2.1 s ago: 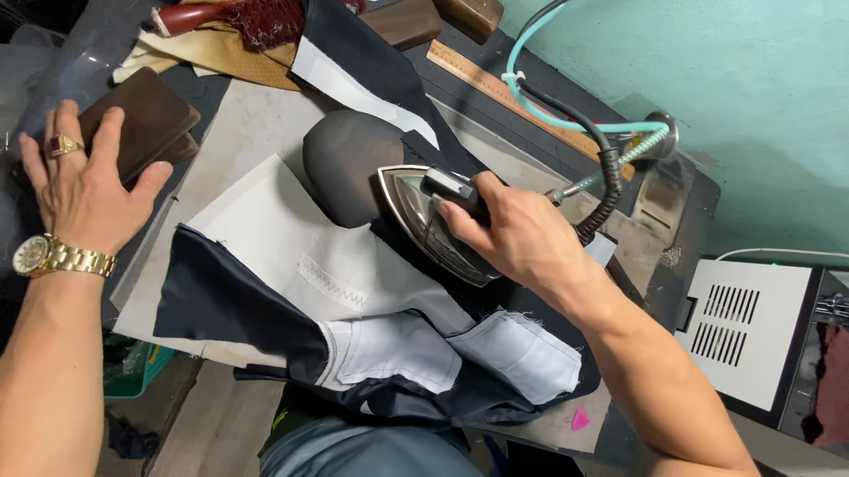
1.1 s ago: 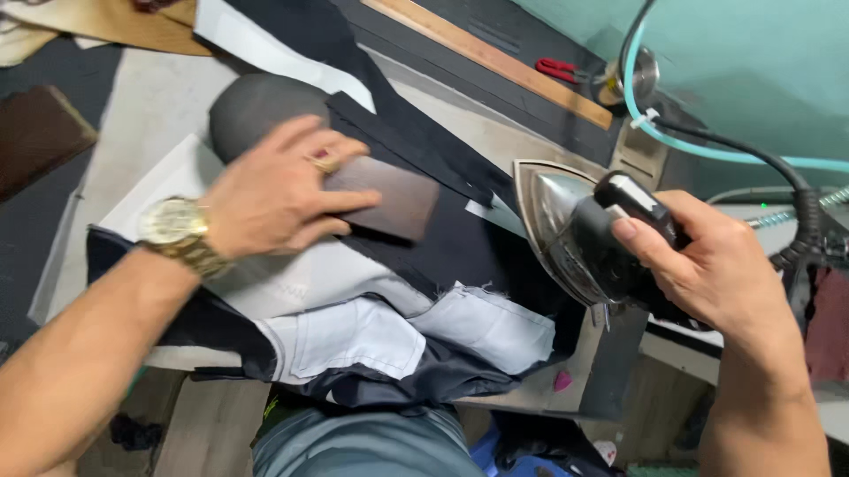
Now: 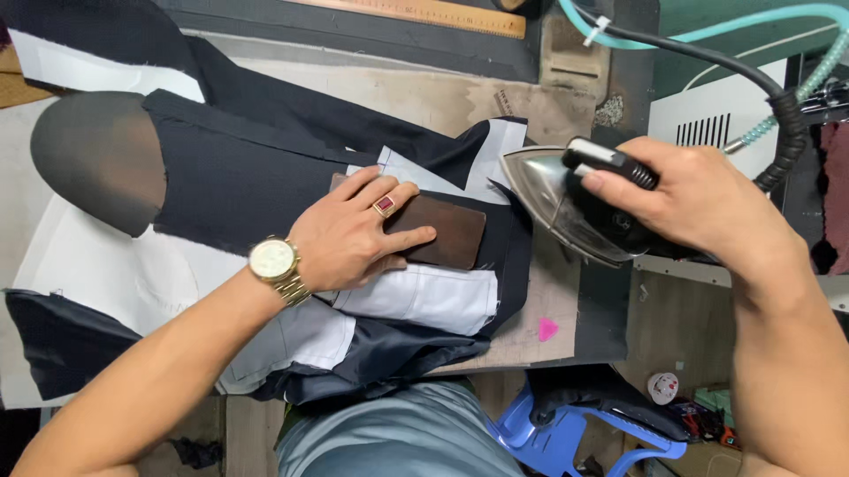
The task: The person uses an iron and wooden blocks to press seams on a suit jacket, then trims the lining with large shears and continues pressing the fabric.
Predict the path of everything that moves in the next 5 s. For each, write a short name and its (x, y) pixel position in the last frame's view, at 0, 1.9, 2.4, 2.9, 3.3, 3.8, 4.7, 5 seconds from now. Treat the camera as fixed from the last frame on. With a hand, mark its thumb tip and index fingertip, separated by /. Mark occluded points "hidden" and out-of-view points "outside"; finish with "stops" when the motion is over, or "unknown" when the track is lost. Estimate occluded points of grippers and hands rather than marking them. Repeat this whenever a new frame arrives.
steam iron with black handle: (590, 199) (592, 72) stops
flat dark wooden block: (418, 228) outside stops
dark suit jacket with lining: (292, 219) (266, 258) (301, 214) (321, 44) (263, 186) (242, 187) (331, 168) (292, 112)
left hand: (408, 263)/(434, 229) (43, 309)/(35, 301) (293, 352)/(261, 308) outside (148, 260)/(130, 235) (112, 251)/(121, 240) (221, 308)/(207, 304) outside
right hand: (593, 185)/(617, 188) (45, 352)/outside unknown

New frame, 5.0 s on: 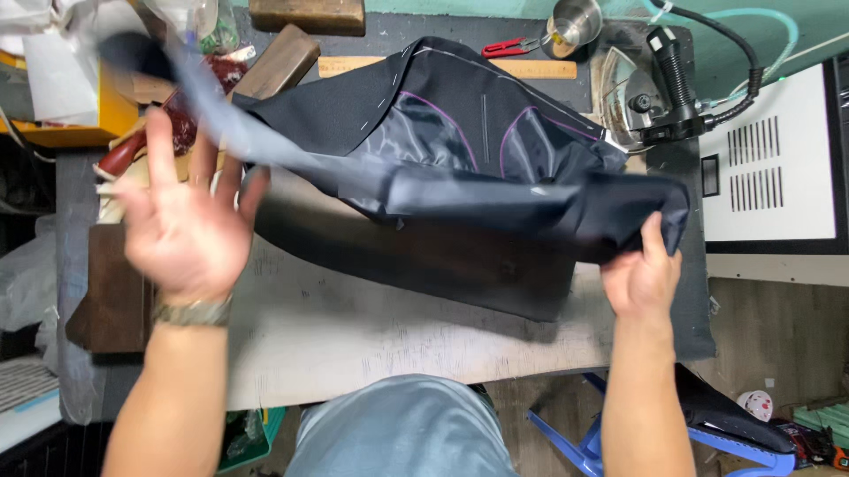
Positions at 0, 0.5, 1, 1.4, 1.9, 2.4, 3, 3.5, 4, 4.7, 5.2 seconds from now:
dark suit jacket with lining: (451, 152) (437, 125) (429, 118) (430, 133) (436, 157) (425, 168) (437, 154) (420, 158) (434, 135) stops
left hand: (153, 187)/(183, 137) (441, 211)/(429, 176) (325, 132)/(341, 125) (210, 164)/(225, 144) (255, 216)/(267, 197) (283, 234)/(262, 214) (244, 215)/(232, 195) (267, 233)/(275, 198) (269, 150)/(257, 116) (417, 198)/(412, 170) (404, 208)/(403, 176)
right hand: (652, 212)/(643, 204) (472, 231)/(470, 216) (462, 175)/(461, 170) (526, 210)/(519, 216) (572, 260)/(571, 258) (582, 262)/(573, 266) (614, 224)/(606, 256) (584, 253)/(596, 247) (595, 221)/(622, 211) (522, 233)/(533, 221) (551, 240)/(571, 242)

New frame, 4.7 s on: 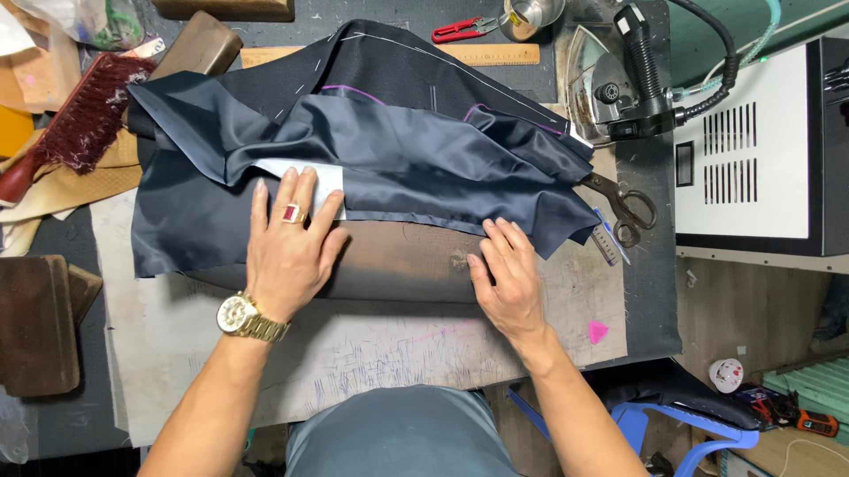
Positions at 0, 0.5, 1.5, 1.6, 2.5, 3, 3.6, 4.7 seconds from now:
dark suit jacket with lining: (365, 152) (368, 150) (378, 146) (378, 146) (359, 160) (301, 187) (353, 174) (314, 176)
large tailor's shears: (617, 199) (617, 199) (623, 194) (619, 196) (587, 254) (542, 282) (552, 248) (417, 175)
padded tailor's pressing board: (378, 262) (375, 260) (411, 266) (411, 266) (394, 267) (318, 324) (344, 305) (322, 362)
left hand: (346, 223)/(339, 192) (334, 233)/(331, 196) (331, 256)/(320, 216) (326, 258)/(315, 218) (309, 243)/(312, 196) (223, 305)/(220, 250) (251, 150)/(263, 137) (274, 267)/(267, 241)
right hand: (469, 254)/(480, 240) (506, 252)/(531, 248) (634, 223)/(623, 200) (631, 228)/(622, 208) (548, 269)/(563, 269) (477, 309)/(505, 306) (494, 280)/(519, 274) (440, 208)/(456, 189)

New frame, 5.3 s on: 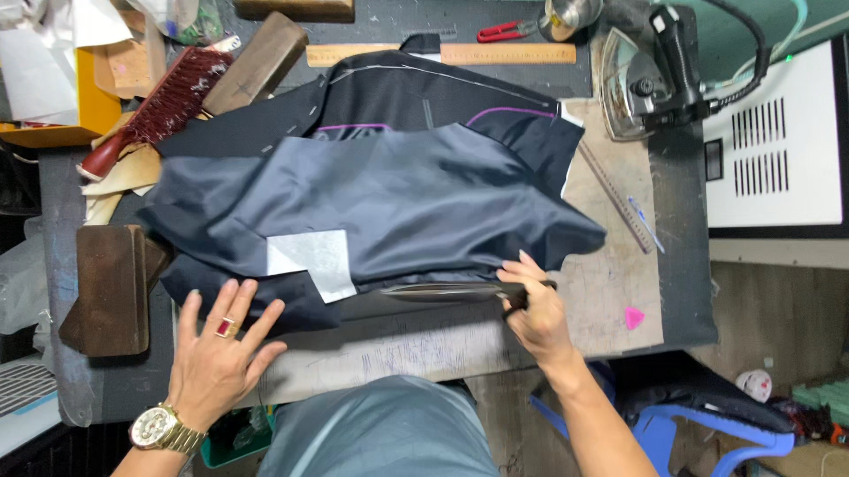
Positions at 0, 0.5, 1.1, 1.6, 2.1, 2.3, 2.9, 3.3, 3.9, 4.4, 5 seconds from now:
dark suit jacket with lining: (378, 192) (377, 178) (377, 173) (375, 169) (376, 164) (380, 166) (388, 177) stops
large tailor's shears: (478, 290) (514, 224) (527, 227) (623, 256) (546, 208) (496, 212) (491, 346) (499, 331) (416, 348) (400, 350) (422, 348)
padded tailor's pressing board: (391, 307) (391, 307) (391, 307) (416, 278) (435, 280) stops
left hand: (285, 333)/(281, 298) (382, 266)/(390, 234) (338, 280)/(336, 232) (358, 273)/(365, 233) (354, 257)/(368, 240) (346, 276)/(357, 239) (341, 275)/(355, 249) (340, 274)/(354, 249) (332, 263)/(343, 244) stops
right hand: (505, 285)/(509, 273) (515, 261)/(539, 245) (517, 264)/(550, 249) (556, 269)/(581, 277) (508, 252)/(540, 245) (494, 252)/(521, 239) (492, 404)/(492, 410) (508, 389)/(515, 368) (427, 417)/(409, 414) (387, 413)/(401, 428) (420, 413)/(410, 421)

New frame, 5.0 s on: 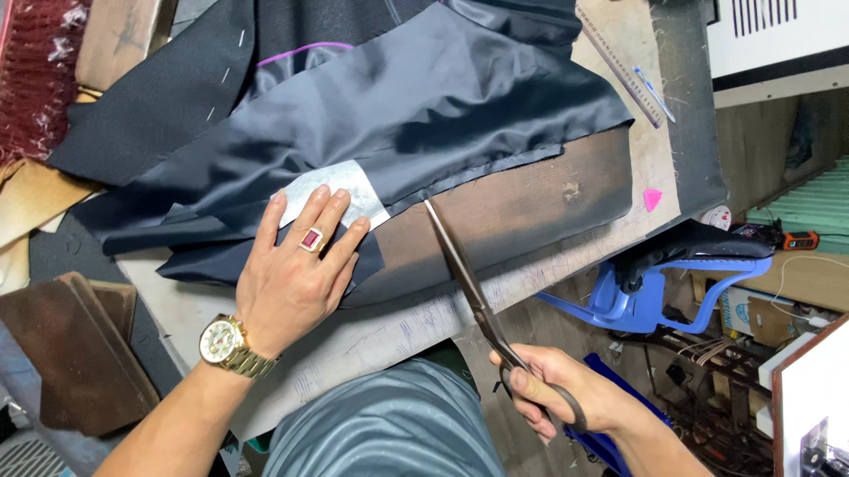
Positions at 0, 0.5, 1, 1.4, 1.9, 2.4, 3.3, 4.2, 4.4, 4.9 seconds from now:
flat dark wooden block: (74, 355) (74, 355) (74, 355) (74, 355) (74, 355) (74, 355) (74, 355) (74, 355) (64, 339) (506, 304)
large tailor's shears: (480, 305) (481, 305) (502, 290) (527, 293) (532, 285) (555, 273) (580, 272) (605, 147) (653, 155) (653, 155)
left hand: (352, 246)/(364, 223) (353, 247)/(366, 222) (353, 248)/(367, 222) (354, 248)/(367, 221) (355, 249)/(368, 224) (355, 250)/(369, 223) (354, 250)/(367, 225) (121, 347)/(52, 346) (104, 344)/(78, 358) (507, 332)/(487, 309)
right hand: (507, 374)/(492, 381) (502, 373)/(496, 381) (516, 359)/(505, 365) (546, 359)/(514, 359) (537, 350)/(525, 356) (557, 335)/(537, 341) (580, 331)/(557, 333) (609, 182)/(603, 185) (647, 161)/(645, 153) (503, 208)/(515, 168)

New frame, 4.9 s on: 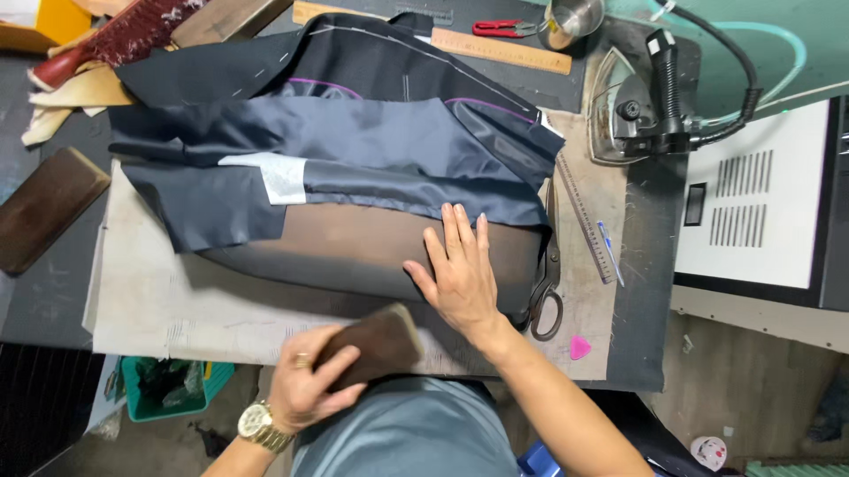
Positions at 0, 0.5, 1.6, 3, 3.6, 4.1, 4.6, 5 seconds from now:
flat dark wooden block: (369, 350) (368, 341) (418, 229) (430, 203) (405, 215) stops
flat dark wooden block: (48, 209) (48, 209) (48, 209) (8, 163) (459, 205) (429, 215) stops
dark suit jacket with lining: (358, 139) (338, 140) (353, 143) (299, 128) stops
left hand: (359, 379)/(350, 345) (311, 210)/(303, 184) (432, 266)/(412, 221) (52, 216)/outside (243, 203)/(256, 194) (242, 217)/(254, 194) (254, 194)/(262, 168) (253, 189)/(263, 160)
right hand: (405, 263)/(427, 234) (429, 263)/(443, 233) (493, 259)/(496, 250) (374, 253)/(415, 209) (420, 213)/(482, 197) (257, 233)/(269, 215) (258, 224)/(269, 208) (284, 205)/(278, 192)

